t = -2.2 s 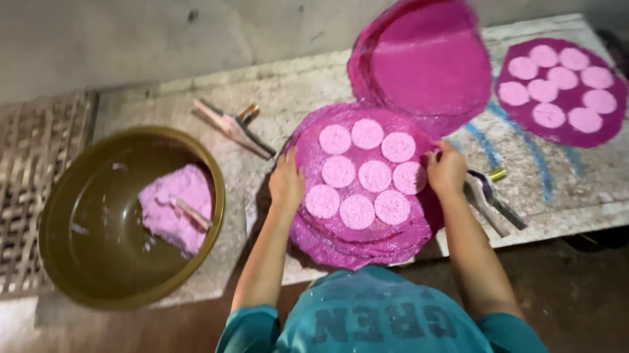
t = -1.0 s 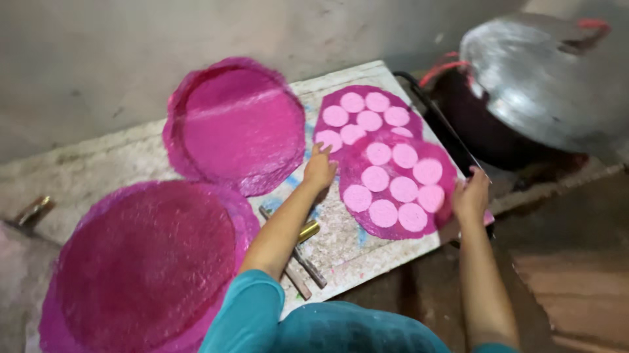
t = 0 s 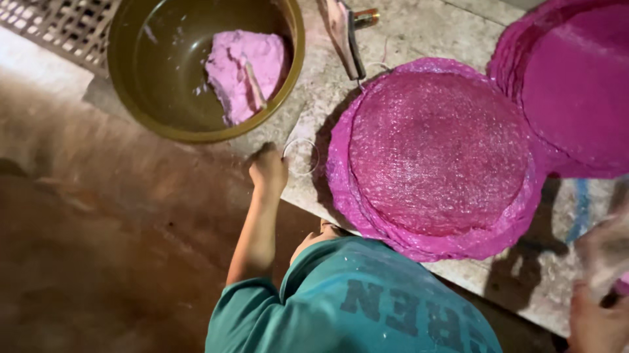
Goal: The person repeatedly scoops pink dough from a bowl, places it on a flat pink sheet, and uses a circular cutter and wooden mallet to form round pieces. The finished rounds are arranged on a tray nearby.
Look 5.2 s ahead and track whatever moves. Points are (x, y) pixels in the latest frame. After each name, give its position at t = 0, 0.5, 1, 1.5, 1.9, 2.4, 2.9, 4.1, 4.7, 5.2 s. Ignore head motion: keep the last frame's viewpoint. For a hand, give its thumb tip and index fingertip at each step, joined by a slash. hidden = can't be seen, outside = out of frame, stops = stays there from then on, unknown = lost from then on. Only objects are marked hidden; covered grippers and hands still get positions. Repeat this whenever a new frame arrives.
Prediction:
wooden dough press with brass nozzle: (604, 255) (513, 137) (370, 111) (373, 123) (374, 115) (369, 115) (391, 134) (590, 201) (206, 299) outside
white ring mold: (301, 157) (364, 155) (367, 155) (369, 155) (372, 154) (372, 154) (372, 154) (410, 132) (119, 90) (119, 90)
left hand: (287, 158)/(277, 153) (350, 147)/(344, 142) (322, 56)/(350, 73) (319, 79)/(337, 97) (315, 63)/(336, 84) (327, 59)/(348, 78) (345, 103)/(365, 115) (431, 168)/(439, 87) (263, 264)/(294, 253) (64, 148)/(91, 133)
right hand: (580, 287)/(591, 287) (531, 226)/(500, 215) (447, 148)/(439, 185) (420, 150)/(437, 182) (413, 141)/(417, 153) (422, 135)/(429, 156) (434, 153)/(435, 175) (557, 240)/(524, 222) (310, 286)/(326, 247) (203, 118)/(193, 102)

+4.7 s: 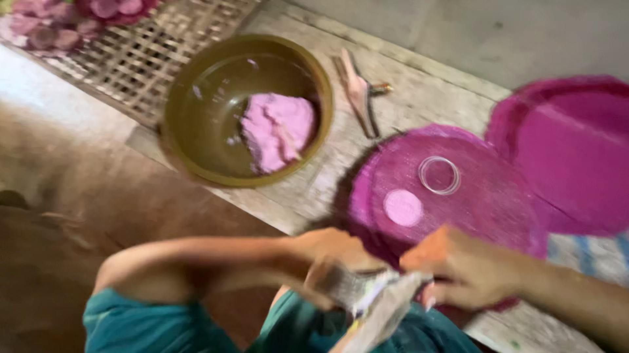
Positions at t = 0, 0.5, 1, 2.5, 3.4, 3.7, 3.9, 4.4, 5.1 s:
wooden dough press with brass nozzle: (378, 304) (199, 171) (169, 122) (228, 127) (194, 124) (214, 124) (176, 119) (171, 101) (190, 80)
wooden scooping stick: (284, 140) (293, 127) (303, 113) (268, 121) (226, 124) (219, 133) (231, 120) (226, 99) (274, 147)
left hand: (355, 292)/(381, 284) (176, 176)/(197, 165) (185, 126)/(169, 106) (234, 141)/(227, 116) (208, 135)/(194, 93) (218, 141)/(220, 108) (206, 127)/(204, 102) (198, 110)/(186, 86) (198, 97)/(179, 61)
right hand: (421, 310)/(421, 278) (316, 161)/(309, 148) (282, 117)/(292, 112) (274, 122)/(273, 117) (247, 128)/(246, 123) (208, 133)/(210, 127) (254, 110)/(245, 102) (272, 120)/(253, 97) (261, 146)/(264, 133)

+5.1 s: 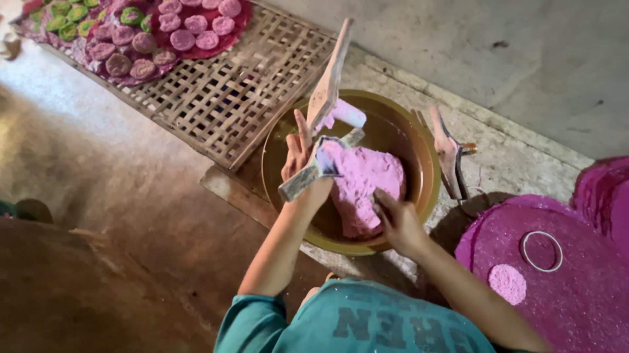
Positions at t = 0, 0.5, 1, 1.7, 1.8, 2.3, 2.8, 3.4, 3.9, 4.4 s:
wooden dough press with brass nozzle: (326, 142) (324, 145) (447, 237) (594, 352) (608, 344) outside outside (584, 320) (554, 266) (562, 257)
white ring mold: (542, 252) (542, 252) (542, 252) (542, 252) (542, 252) (542, 252) (541, 270) (533, 269) (526, 268) (526, 268)
wooden scooping stick: (378, 204) (387, 174) (398, 210) stops
left hand: (330, 157)/(322, 124) (318, 148)/(297, 119) (433, 274)/(447, 252) outside/(578, 342) (555, 351)/(575, 335) (491, 246)/(478, 225) (507, 275)/(521, 266) (544, 219)/(603, 230) (511, 191)/(522, 201) (517, 185)/(532, 197)
right hand: (376, 206)/(377, 192) (400, 195)/(390, 191) (434, 222)/(438, 194) outside outside outside outside outside (589, 307)/(557, 335) (590, 292)/(575, 318)

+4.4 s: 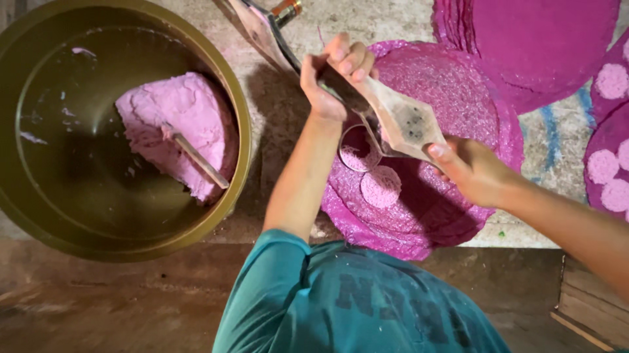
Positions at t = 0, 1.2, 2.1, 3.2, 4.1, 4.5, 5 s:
wooden dough press with brass nozzle: (398, 120) (422, 125) (541, 157) (413, 98) (416, 79) (429, 84) (500, 78)
white ring mold: (361, 150) (361, 150) (396, 102) (398, 115) (398, 115) (398, 115) (396, 110)
left hand: (309, 54)/(336, 60) (356, 74)/(372, 71) (390, 126)/(401, 60) (353, 33)/(359, 49) outside/(373, 13) (383, 43)/(393, 51) (371, 108)/(389, 71)
right hand: (437, 144)/(440, 168) (468, 173)/(429, 160) (565, 218)/(495, 186) (448, 104)/(456, 137) (450, 86)/(451, 117) (466, 96)/(457, 121) (516, 120)/(473, 141)

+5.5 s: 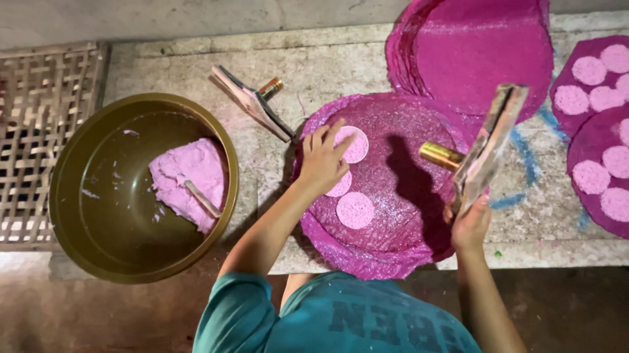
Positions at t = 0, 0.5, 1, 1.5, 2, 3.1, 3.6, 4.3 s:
wooden dough press with brass nozzle: (482, 162) (497, 163) (420, 258) outside (144, 245) (52, 180) (107, 226) (142, 237)
white ring mold: (351, 144) (358, 135) (402, 116) stops
wooden scooping stick: (201, 198) (201, 198) (201, 198) (201, 198) (201, 198) (201, 198) (238, 164) (297, 158)
olive green plastic bowl: (143, 187) (143, 187) (143, 187) (143, 187) (143, 187) (196, 167) (233, 163) (233, 163)
lump of pink dough: (188, 181) (188, 181) (188, 181) (188, 181) (188, 181) (188, 181) (188, 181) (213, 201)
left hand: (346, 162)/(354, 128) (366, 154)/(345, 103) (416, 273)/(452, 208) outside/(286, 314) (119, 276)/(150, 256) (88, 194)/(78, 188) (138, 234)/(105, 225) (171, 233)/(162, 226)
right hand: (491, 197)/(458, 197) (507, 201)/(470, 196) (464, 289)/(477, 240) outside/(314, 336) (201, 171)/(181, 170) (256, 175)/(261, 164) (277, 152)/(273, 152) (206, 156)/(206, 162)

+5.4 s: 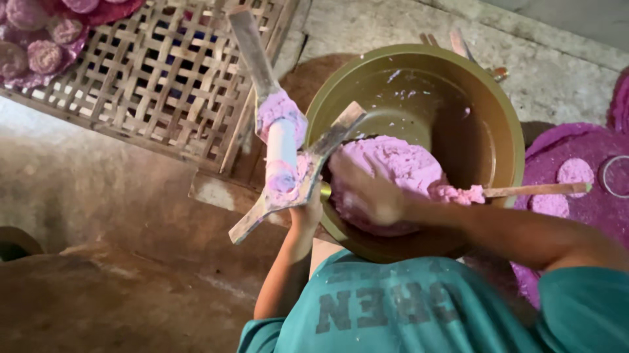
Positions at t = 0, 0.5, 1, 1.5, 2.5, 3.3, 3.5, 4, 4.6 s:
wooden dough press with brass nozzle: (285, 167) (317, 163) (315, 149) (373, 185) (300, 129) (319, 114) (351, 135) (323, 155) (249, 125)
wooden scooping stick: (521, 190) (521, 190) (477, 203) (455, 213) (378, 132) (390, 162) (400, 162) (392, 205) (397, 191)
lump of pink dough: (386, 182) (421, 210) (420, 254) stops
left hand: (316, 180)/(316, 170) (341, 167)/(317, 148) (337, 160)/(320, 142) (379, 187)/(377, 145) (314, 131)/(309, 133) (325, 125)/(310, 94) (341, 138)/(327, 94) (338, 167)/(331, 138) (283, 145)/(275, 133)
right hand: (347, 198)/(335, 166) (391, 195)/(373, 172) (484, 200)/(487, 197) (493, 214)/(478, 206) (429, 174)/(416, 141) (415, 182)/(407, 175) (424, 164)/(416, 162) (455, 219)/(451, 189) (432, 186)/(431, 172)

